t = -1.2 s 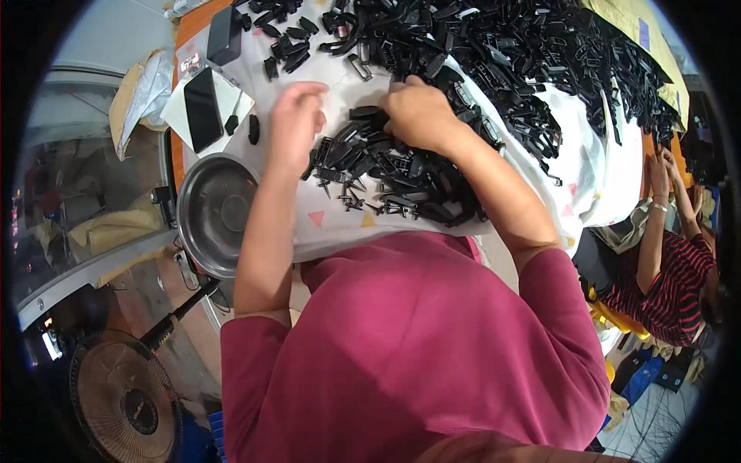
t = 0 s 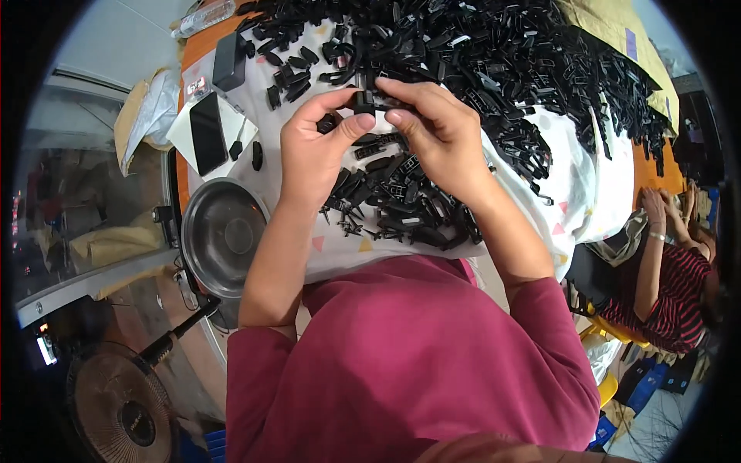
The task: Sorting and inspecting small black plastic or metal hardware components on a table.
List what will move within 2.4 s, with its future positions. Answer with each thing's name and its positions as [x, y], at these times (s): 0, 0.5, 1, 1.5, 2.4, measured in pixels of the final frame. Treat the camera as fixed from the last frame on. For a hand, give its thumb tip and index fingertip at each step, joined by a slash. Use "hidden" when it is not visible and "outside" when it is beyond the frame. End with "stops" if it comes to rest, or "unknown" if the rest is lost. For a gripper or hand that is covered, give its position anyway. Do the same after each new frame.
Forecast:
black plastic clip: [364, 102] [367, 119] [305, 141] [343, 139] [345, 146]
black plastic clip: [354, 98] [354, 98] [366, 109] [380, 122] [390, 131]
left hand: [366, 121]/[355, 99] [374, 126]/[376, 108] [294, 111]/[299, 115] [360, 142]/[349, 129] [381, 149]/[372, 124]
right hand: [397, 113]/[385, 81] [391, 141]/[389, 110] [347, 105]/[354, 93] [397, 104]/[403, 96] [417, 119]/[415, 126]

